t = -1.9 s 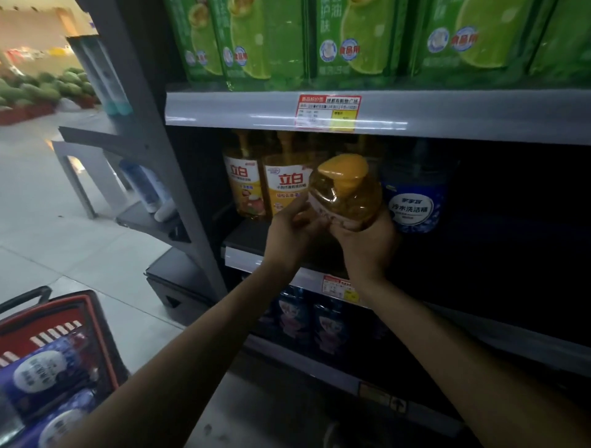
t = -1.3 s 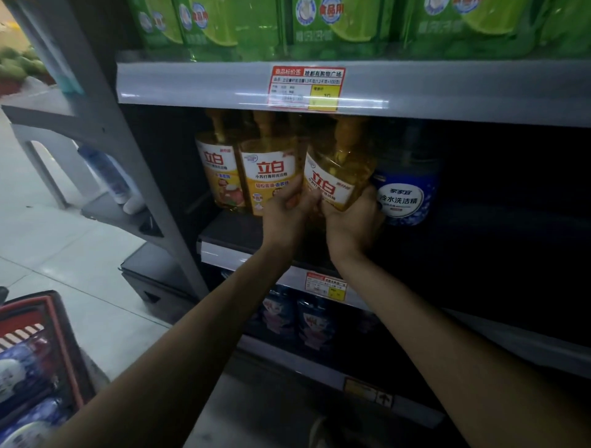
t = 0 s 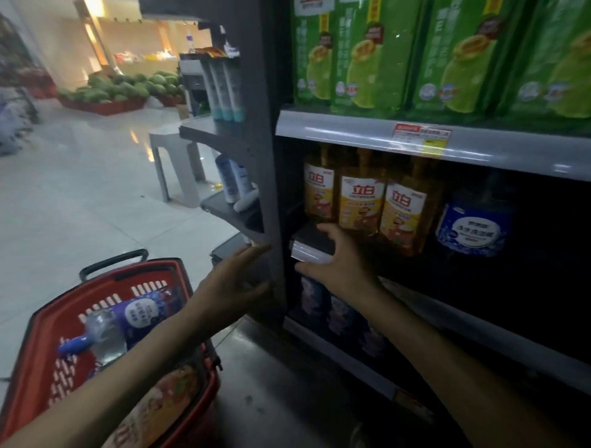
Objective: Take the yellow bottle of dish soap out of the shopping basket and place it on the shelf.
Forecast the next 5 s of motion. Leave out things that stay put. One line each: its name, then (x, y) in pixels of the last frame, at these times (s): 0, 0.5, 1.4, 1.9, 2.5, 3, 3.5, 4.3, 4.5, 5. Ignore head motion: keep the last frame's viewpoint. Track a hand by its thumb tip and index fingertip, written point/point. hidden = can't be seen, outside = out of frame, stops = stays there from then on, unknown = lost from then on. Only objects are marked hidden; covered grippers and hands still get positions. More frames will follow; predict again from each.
yellow dish soap pump bottle: (155, 408) (155, 408) (146, 423) (149, 386) (182, 310) (224, 299) (283, 259) (354, 210) stops
left hand: (276, 282)/(272, 243) (108, 378)/(103, 347) (62, 424)/(62, 389) (10, 381)/outside (141, 341)/(137, 306) (222, 331)/(204, 298) (291, 284)/(277, 266) (349, 221)/(342, 198) (350, 221)/(341, 198) (343, 227)/(341, 206)
right hand: (296, 264)/(316, 226) (187, 365)/(182, 308) (130, 440)/(106, 404) (97, 426)/(114, 368) (133, 332)/(151, 295) (205, 323)/(213, 269) (284, 282)/(293, 231) (351, 217)/(373, 193) (349, 214)/(370, 191) (358, 224)/(376, 199)

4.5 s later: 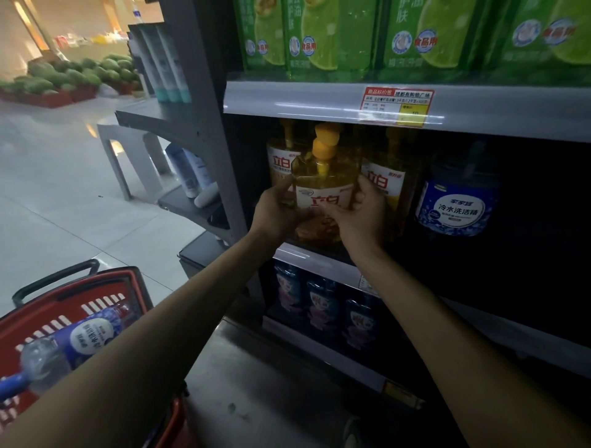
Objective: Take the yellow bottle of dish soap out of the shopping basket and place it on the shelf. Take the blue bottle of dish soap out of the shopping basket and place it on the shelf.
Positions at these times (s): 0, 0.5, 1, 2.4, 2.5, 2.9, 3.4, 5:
red shopping basket: (74, 346) (74, 346) (74, 346) (148, 416) (148, 418) (139, 427) (161, 411) (167, 415)
blue-label clear dish soap bottle: (76, 344) (76, 344) (76, 344) (76, 344) (76, 344) (76, 344) (76, 344) (148, 333)
left hand: (320, 210)/(308, 185) (313, 218)/(309, 194) (158, 390)/(157, 347) (80, 447)/(59, 413) (80, 447)/(62, 412) (65, 434)/outside (94, 398)/(58, 386) (158, 358)/(140, 304)
right hand: (318, 203)/(340, 174) (329, 214)/(348, 182) (215, 312)/(222, 279) (257, 352)/(261, 319) (260, 356)/(265, 327) (262, 393)/(275, 340) (275, 392)/(283, 340) (231, 412)/(207, 352)

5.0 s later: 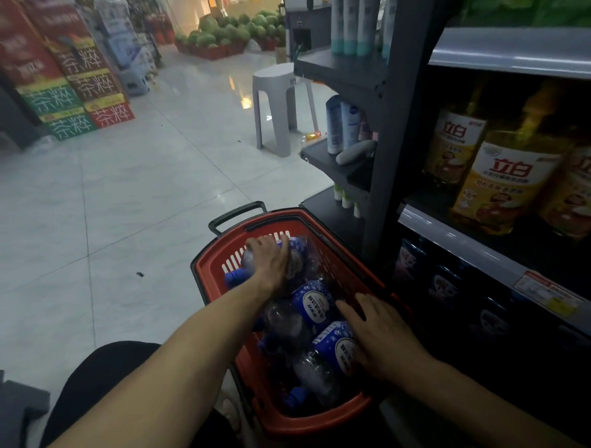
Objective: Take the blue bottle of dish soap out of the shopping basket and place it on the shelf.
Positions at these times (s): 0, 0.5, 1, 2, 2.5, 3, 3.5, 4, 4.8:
blue-label clear dish soap bottle: (275, 260) (302, 296) hidden outside outside outside outside outside outside
right hand: (349, 346)/(338, 291) (298, 313)/(325, 251) (420, 356)/(463, 294) outside outside outside outside outside outside

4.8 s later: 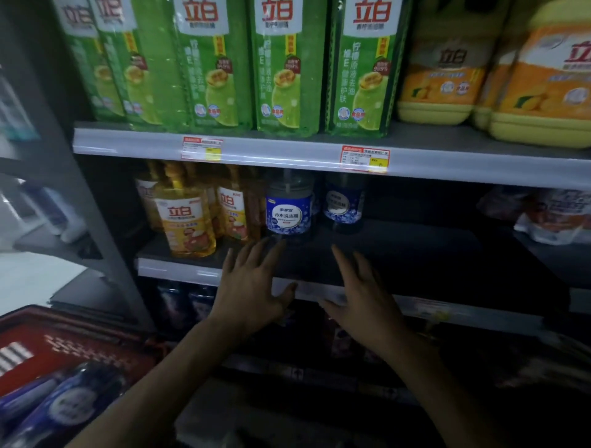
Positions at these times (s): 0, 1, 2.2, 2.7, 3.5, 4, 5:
blue-label clear dish soap bottle: (69, 406) (69, 406) (53, 414) (31, 383) (186, 285) (238, 277) (350, 230)
left hand: (293, 284)/(282, 239) outside/(59, 410) (40, 427)/(35, 397) (18, 398)/(31, 339) (155, 308)/(146, 294) (225, 314)/(220, 286) (349, 250)/(334, 224)
right hand: (319, 298)/(338, 243) (154, 420)/(129, 367) (124, 440)/(127, 404) (79, 418)/(87, 333) (166, 334)/(196, 285) (225, 325)/(250, 275) (333, 254)/(357, 232)

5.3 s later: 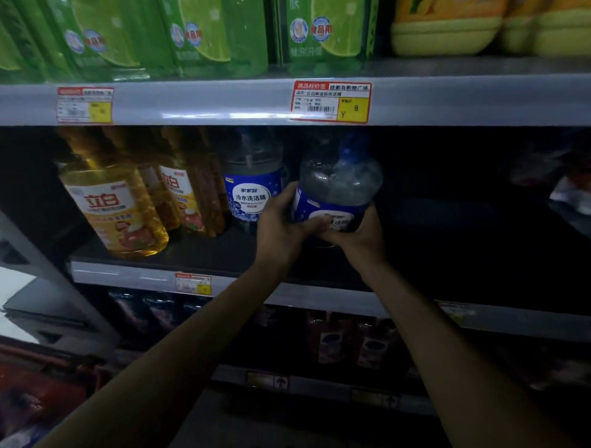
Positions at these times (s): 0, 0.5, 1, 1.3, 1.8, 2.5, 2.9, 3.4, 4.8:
red shopping basket: (42, 388) (42, 388) (42, 388) (42, 388) (42, 388) (42, 388) outside outside outside
blue-label clear dish soap bottle: (334, 196) (316, 189) (319, 189) (316, 195) stops
left hand: (327, 217)/(310, 187) (312, 207)/(298, 190) (303, 217)/(291, 196) (274, 248)/(263, 214) (131, 322)/(125, 253) outside outside outside outside
right hand: (317, 236)/(349, 199) (304, 226)/(334, 191) (308, 232)/(338, 198) (303, 249)/(335, 215) (172, 322)/(205, 238) outside/(40, 433) outside outside outside

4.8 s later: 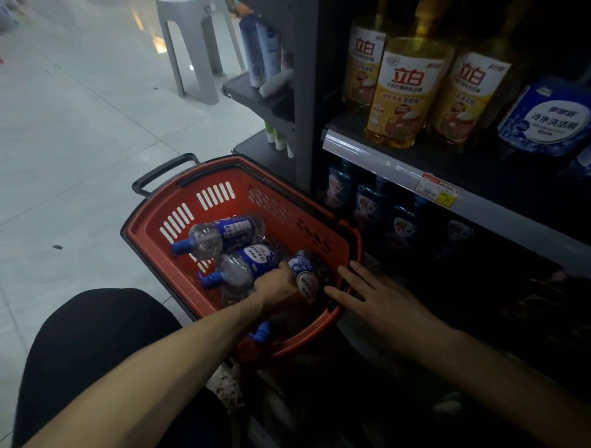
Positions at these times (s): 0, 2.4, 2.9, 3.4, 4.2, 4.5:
blue-label clear dish soap bottle: (294, 288) (579, 244) outside outside outside outside
left hand: (308, 296)/(283, 268) (545, 306)/(535, 219) unknown

